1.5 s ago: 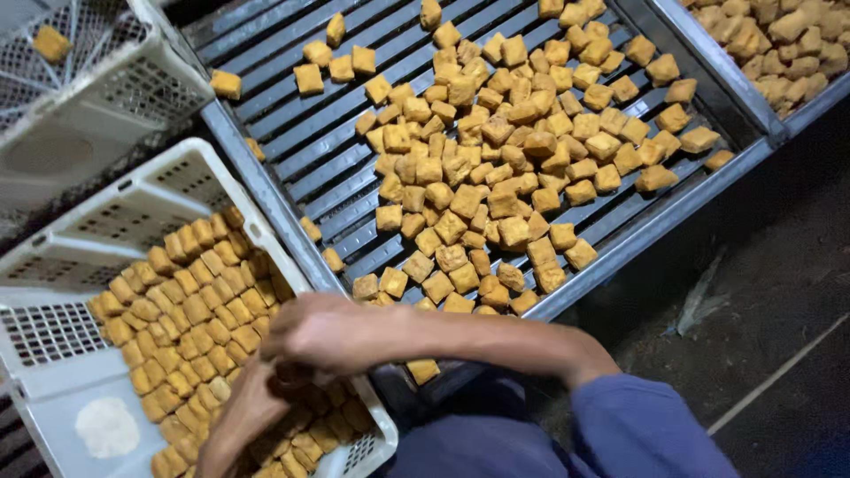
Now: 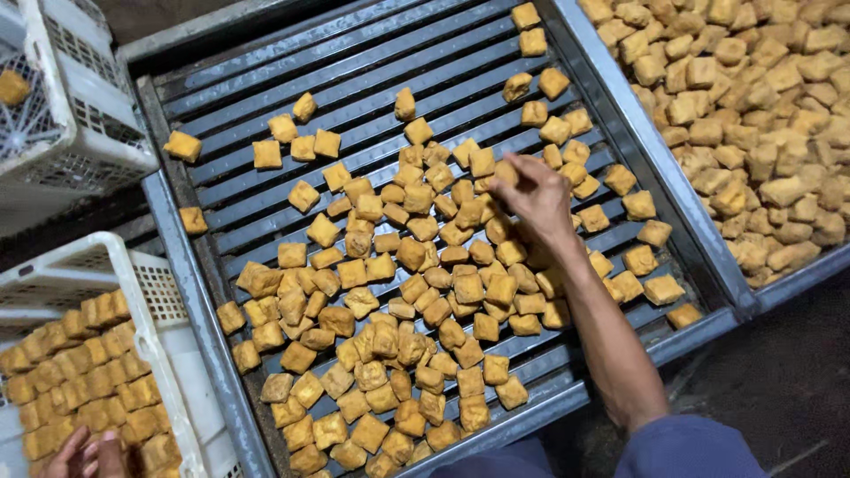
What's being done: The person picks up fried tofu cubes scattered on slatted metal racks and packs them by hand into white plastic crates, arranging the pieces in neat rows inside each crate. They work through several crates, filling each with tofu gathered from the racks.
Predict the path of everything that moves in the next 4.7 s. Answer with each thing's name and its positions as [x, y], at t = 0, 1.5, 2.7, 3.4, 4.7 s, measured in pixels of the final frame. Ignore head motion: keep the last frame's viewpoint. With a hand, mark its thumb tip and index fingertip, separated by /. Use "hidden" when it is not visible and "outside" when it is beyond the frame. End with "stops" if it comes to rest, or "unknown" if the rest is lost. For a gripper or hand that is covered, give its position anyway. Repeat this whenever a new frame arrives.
handful of fried tofu cubes: [506, 174] [417, 162] [226, 315] [242, 317] [218, 305]
row of fried tofu cubes: hidden hidden [378, 124] hidden [253, 133]
left hand: [109, 407]/[78, 409] [118, 413]/[106, 407] [227, 312]/[237, 291] [241, 310]/[243, 297] [189, 317]/[211, 288]
right hand: [493, 187]/[505, 161] [418, 178]/[406, 134] [366, 113]/[377, 104] [270, 323]/[259, 279] [273, 157]/[226, 117]

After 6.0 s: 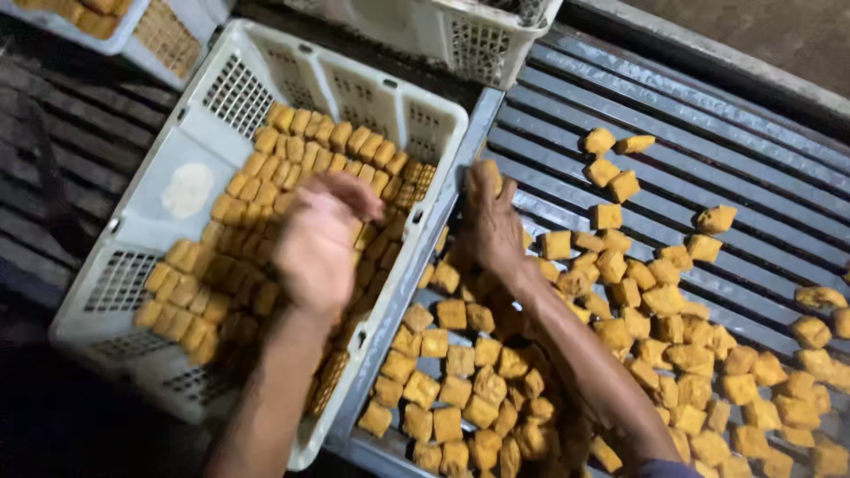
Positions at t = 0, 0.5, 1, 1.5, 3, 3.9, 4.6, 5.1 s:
handful of fried tofu cubes: [343, 219] [287, 191] [244, 189] hidden hidden hidden hidden hidden
row of fried tofu cubes: [486, 182] [516, 173] [315, 214] [325, 245] hidden hidden hidden hidden
row of fried tofu cubes: hidden hidden hidden hidden [480, 253] [515, 175] [521, 221] [545, 219]
left hand: [319, 208]/[343, 184] [288, 175]/[294, 165] [257, 205]/[265, 157] [301, 266]/[314, 237] [278, 277]/[307, 257] [288, 255]/[277, 214] [280, 248]/[270, 210] [273, 244]/[261, 206]
right hand: [471, 227]/[479, 162] [479, 225]/[556, 106] [334, 264]/[290, 164] [347, 288]/[304, 240] [476, 259]/[470, 241] [495, 187]/[521, 154] [508, 255]/[515, 199] [525, 241]/[551, 191]

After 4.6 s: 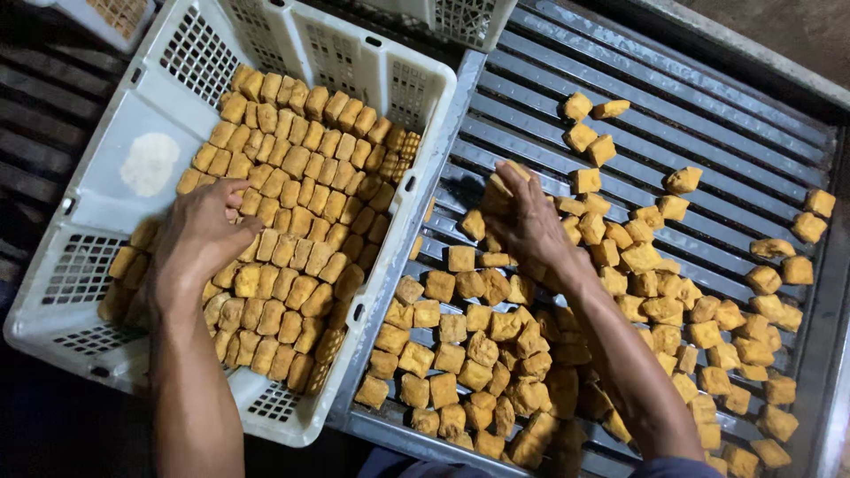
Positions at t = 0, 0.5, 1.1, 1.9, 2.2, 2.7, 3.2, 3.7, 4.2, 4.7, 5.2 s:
row of fried tofu cubes: [503, 187] [526, 185] [485, 199] [503, 192] [507, 185] [257, 167] [266, 203] [229, 228] hidden hidden hidden
left hand: [257, 224]/[242, 184] [249, 219]/[233, 179] [251, 209]/[235, 173] [243, 197]/[225, 164] [236, 188]/[215, 152] [144, 165]/[125, 129] [201, 204]/[240, 181] [196, 237]/[214, 222] [227, 255]/[239, 218] [508, 415]/[553, 374] [467, 334]/[491, 305]
right hand: [490, 222]/[497, 165] [506, 208]/[532, 156] [471, 232]/[484, 179] [476, 224]/[530, 148] [474, 216]/[532, 138] [266, 237]/[246, 120] [297, 224]/[299, 222] [231, 253]/[222, 223] [628, 332]/[709, 347] [690, 388]/[698, 375] [679, 383]/[703, 370]

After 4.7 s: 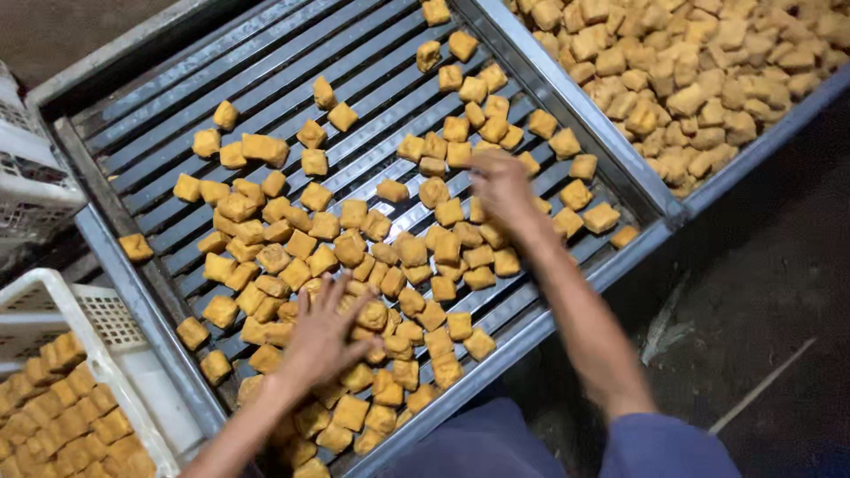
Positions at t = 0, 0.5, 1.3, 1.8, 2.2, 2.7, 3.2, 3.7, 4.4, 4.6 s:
row of fried tofu cubes: hidden [483, 155] [479, 139] [439, 133] [429, 108] [390, 143] [399, 179] [344, 144] [350, 182] [334, 149]
left hand: [381, 342]/[375, 284] [289, 337]/[278, 303] [194, 368]/[178, 354] [198, 363]/[184, 345] [197, 363]/[183, 345] [196, 356]/[180, 337] [206, 354]/[193, 337] [211, 352]/[197, 335] [210, 345]/[199, 327] [214, 343]/[203, 326]
right hand: [468, 176]/[461, 163] [478, 175]/[474, 152] [473, 157]/[472, 128] [438, 147]/[433, 109] [422, 135]/[417, 84] [388, 161]/[376, 113] [396, 207]/[388, 155] [339, 160]/[326, 114] [359, 211]/[335, 157] [334, 186]/[333, 103]

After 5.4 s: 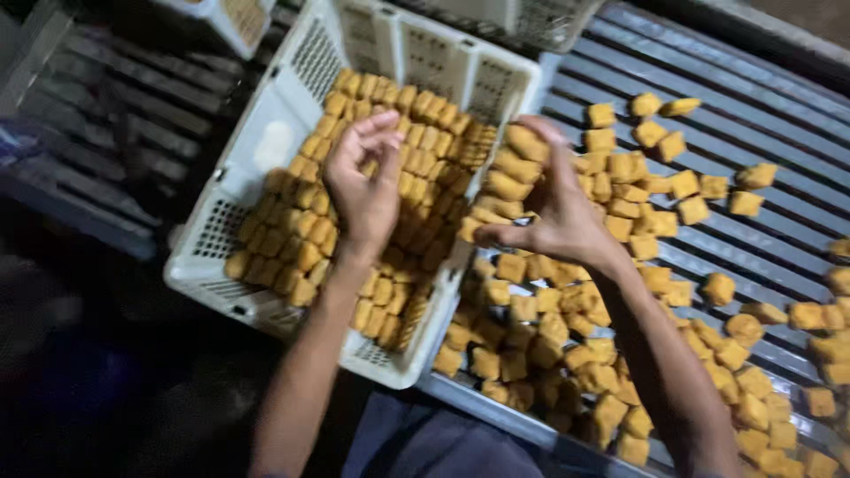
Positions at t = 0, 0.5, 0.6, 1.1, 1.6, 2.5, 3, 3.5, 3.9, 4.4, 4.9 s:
row of fried tofu cubes: [503, 183] [428, 209] [426, 206] [415, 228] hidden hidden hidden hidden hidden hidden hidden
row of fried tofu cubes: hidden hidden hidden hidden [714, 313] [647, 286] [668, 254] [680, 277] [749, 302] [741, 300] [425, 169]
left hand: [397, 134]/[391, 114] [402, 215]/[425, 192] [407, 218]/[418, 211] [362, 233]/[394, 203] [380, 226]/[369, 184] [310, 193]/[304, 180] [312, 195]/[308, 183] [309, 196]/[305, 182] [303, 189]/[298, 172] [323, 182]/[317, 170] [322, 150]/[317, 129]
right hand: [488, 228]/[529, 116] [450, 243]/[417, 207] [443, 232]/[418, 200] [435, 252]/[425, 223] [689, 309]/[711, 294] [639, 292]/[663, 264] [631, 264]/[674, 227] [644, 282]/[701, 243] [703, 295]/[784, 283] [690, 306]/[803, 280] [417, 218]/[437, 109]

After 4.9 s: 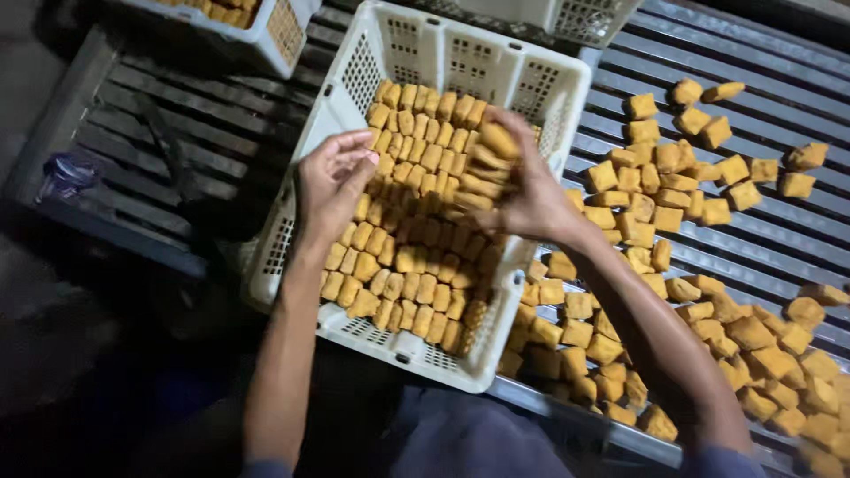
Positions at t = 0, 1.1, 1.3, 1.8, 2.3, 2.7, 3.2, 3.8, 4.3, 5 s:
row of fried tofu cubes: [485, 170] [389, 192] [405, 191] hidden hidden hidden hidden hidden hidden hidden
scooped bunch of fried tofu cubes: hidden hidden hidden hidden hidden hidden hidden [621, 436] [621, 436] [618, 398]
left hand: [374, 159]/[366, 138] [362, 199]/[375, 182] [352, 220]/[374, 193] [530, 406]/[547, 363] [607, 355]/[583, 277] [641, 299]/[644, 247] [626, 427]/[610, 412] [564, 425]/[511, 339] [598, 372]/[556, 337] [623, 438]/[603, 373]
right hand: [472, 219]/[493, 110] [389, 214]/[378, 193] [444, 216]/[443, 170] [615, 371]/[641, 329] [797, 384]/outside outside outside [767, 457]/outside [755, 446]/[768, 440] [634, 431]/[658, 379]

